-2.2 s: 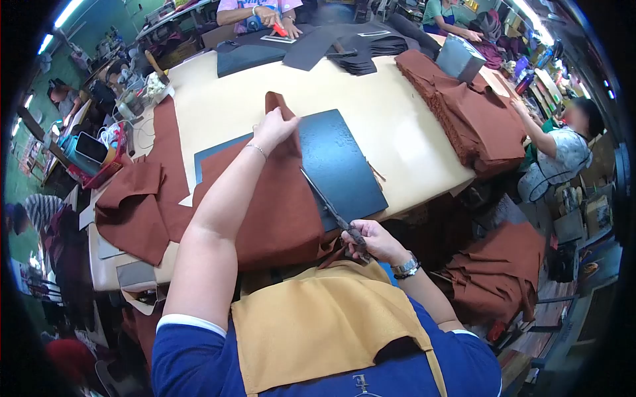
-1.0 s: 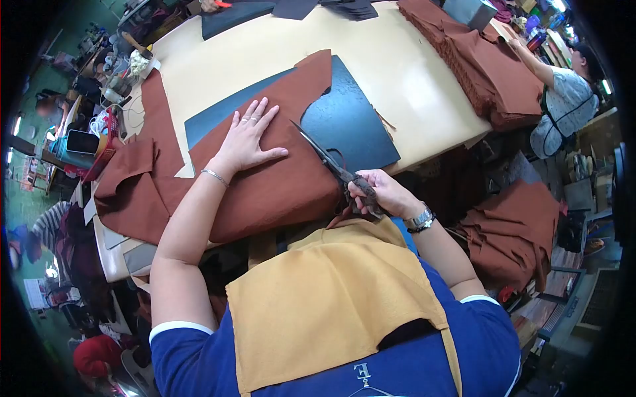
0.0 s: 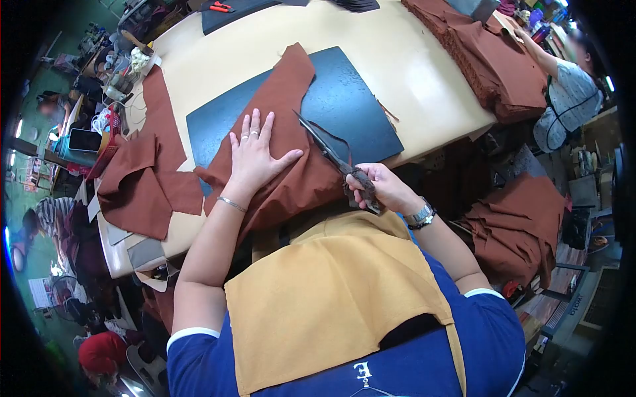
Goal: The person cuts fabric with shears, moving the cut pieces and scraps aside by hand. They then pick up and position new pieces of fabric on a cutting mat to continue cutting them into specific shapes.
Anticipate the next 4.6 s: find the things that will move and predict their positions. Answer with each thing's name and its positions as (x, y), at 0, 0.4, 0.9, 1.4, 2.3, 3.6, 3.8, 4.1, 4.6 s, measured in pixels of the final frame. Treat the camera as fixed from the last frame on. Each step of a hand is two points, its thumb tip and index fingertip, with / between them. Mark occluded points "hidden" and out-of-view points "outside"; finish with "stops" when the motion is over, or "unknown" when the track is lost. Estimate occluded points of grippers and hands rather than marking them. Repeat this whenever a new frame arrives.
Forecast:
large metal shears with wrapped handles: (344, 166) (346, 168) (346, 167) (345, 168) (344, 170) (364, 161) (356, 171) (350, 131) (379, 107)
rust-brown fabric panel: (276, 159) (270, 168) (273, 167) (282, 169) (279, 172) (282, 172) (285, 174) (287, 166) (268, 165)
thin rust-brown fabric scrap strip: (338, 139) (342, 140) (347, 142) (349, 138) (355, 142) (364, 129) hidden hidden hidden
left hand: (299, 155)/(268, 113) (278, 129)/(269, 114) (289, 144)/(276, 101) (298, 151)/(272, 112) (293, 136)/(281, 105) (296, 176)/(283, 135) (296, 179)/(284, 136) (302, 187)/(288, 141) (285, 140)/(294, 101)
right hand: (347, 177)/(353, 186) (348, 180)/(354, 189) (348, 179)/(355, 186) (348, 178)/(355, 188) (345, 181)/(353, 189) (380, 173)/(373, 189) (385, 171)/(376, 197) (381, 134)/(360, 157) (388, 114)/(377, 128)

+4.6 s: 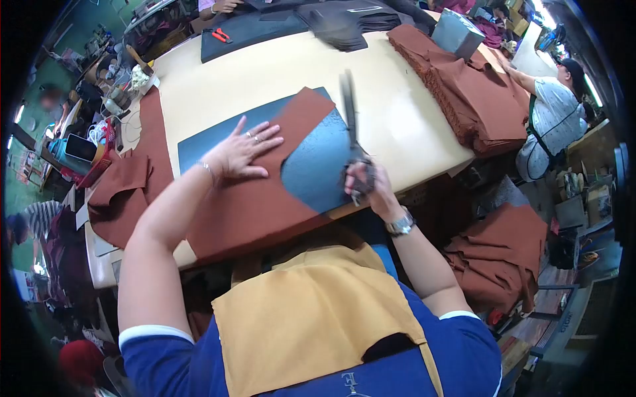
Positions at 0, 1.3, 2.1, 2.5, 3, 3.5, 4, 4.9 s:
large metal shears with wrapped handles: (355, 149) (334, 185) (361, 198) (353, 191) (354, 191) (355, 198) (357, 197) (355, 189)
rust-brown fabric panel: (250, 198) (187, 201) (194, 195) (198, 189) stops
left hand: (267, 176)/(279, 139) (140, 171)/(131, 169) (308, 152)/(306, 148) stops
right hand: (362, 156)/(352, 169) (346, 185)/(339, 202) (376, 210)/(366, 228) (356, 201)/(354, 214) (355, 200)/(354, 214) (353, 208)/(354, 219) (355, 208)/(355, 218) (353, 198)/(352, 209)

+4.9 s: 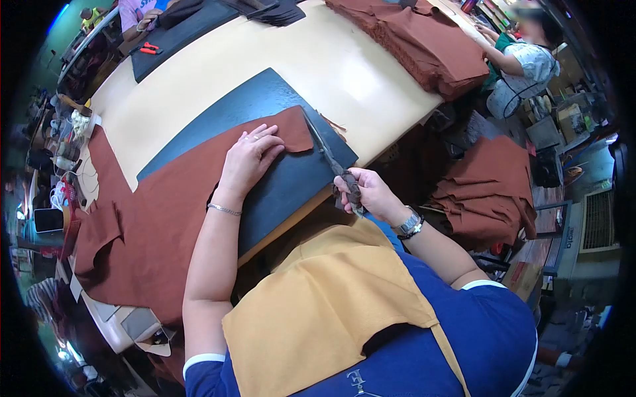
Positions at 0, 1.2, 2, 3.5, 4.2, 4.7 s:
large metal shears with wrapped handles: (336, 167) (328, 113) (365, 74) (389, 83) stops
rust-brown fabric panel: (174, 218) (167, 244) hidden hidden hidden hidden
rust-brown fabric panel with two straps: (489, 179) (489, 179) (489, 179) (500, 184) (377, 17) (194, 196)
left hand: (280, 148)/(278, 141) (165, 243)/(149, 233) (118, 251)/(105, 245) (251, 203)/(234, 181) (231, 203)/(205, 182) (203, 198)/(171, 175)
right hand: (337, 177)/(339, 188) (330, 134)/(330, 137) (370, 97)/(378, 100) (486, 182)/(486, 180) (273, 77)/(263, 80) (293, 153)/(291, 147)

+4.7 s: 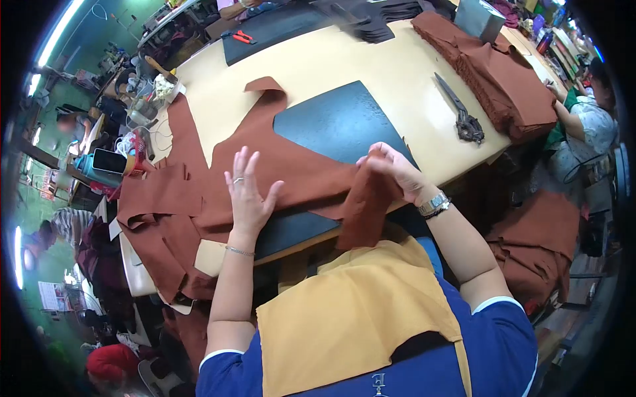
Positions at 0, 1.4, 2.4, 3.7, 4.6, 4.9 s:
large metal shears with wrapped handles: (461, 113) (461, 113) (451, 136) (407, 226) (402, 220) (403, 218)
rust-brown fabric panel with two straps: (278, 174) (278, 174) hidden hidden (302, 207) hidden
left hand: (278, 181)/(254, 153) (224, 116)/(205, 103) unknown
right hand: (371, 162)/(368, 156) (312, 231)/(307, 200) (454, 146)/(451, 154) (416, 243)/(415, 248) (409, 236)/(409, 242) (408, 236)/(409, 242)

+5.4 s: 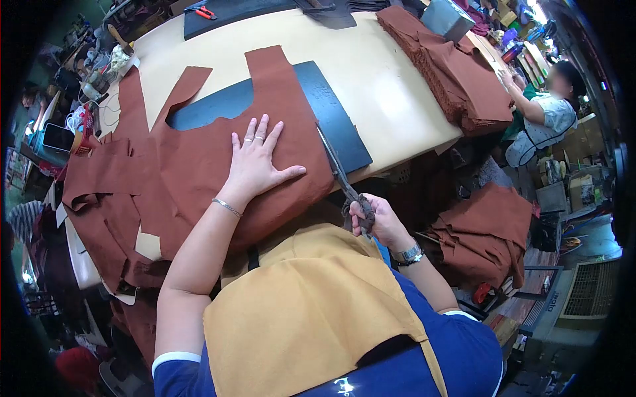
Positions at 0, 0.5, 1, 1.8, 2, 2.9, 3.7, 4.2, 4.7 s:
large metal shears with wrapped handles: (346, 186) (343, 180) (343, 177) (348, 173) (351, 174) (358, 181) (367, 190) (359, 179) (354, 178)
rust-brown fabric panel with two straps: hidden hidden hidden (239, 182) (239, 184) hidden (251, 179) (255, 176) (255, 176)
right hand: (353, 203)/(353, 211) (351, 194)/(350, 203) (352, 188)/(349, 198) (357, 184)/(351, 197) (362, 184)/(351, 200) (359, 191)/(355, 205) (351, 204)/(348, 210) (359, 194)/(351, 207) (359, 193)/(347, 207)

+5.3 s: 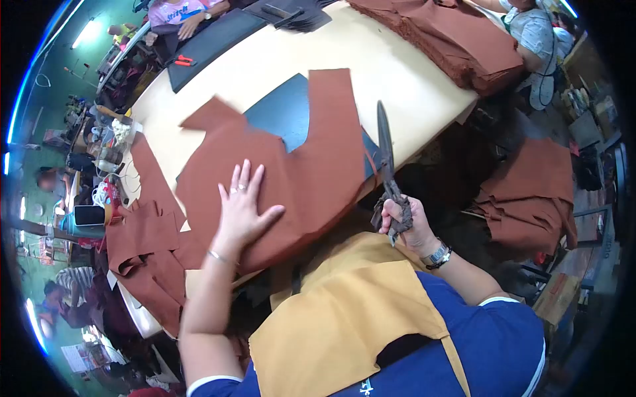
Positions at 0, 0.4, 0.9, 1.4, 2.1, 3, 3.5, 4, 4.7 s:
large metal shears with wrapped handles: (390, 182) (417, 187) (380, 210) (362, 198) (366, 203) (365, 209) (362, 203) (362, 199) (367, 204)
rust-brown fabric panel with two straps: (260, 194) (193, 163) (196, 175) (202, 174) hidden hidden (200, 175) (199, 170) (201, 170)
left hand: (277, 208)/(256, 168) (230, 168)/(207, 142) (297, 187)/(295, 166) (324, 177)/(315, 149) unknown
right hand: (388, 201)/(386, 211) (415, 203)/(412, 213) (387, 229)/(390, 240) (384, 210)/(372, 234) (370, 222)/(375, 235) (368, 232)/(371, 244) (364, 221)/(368, 235) (363, 215)/(366, 230) (365, 217)/(369, 230)

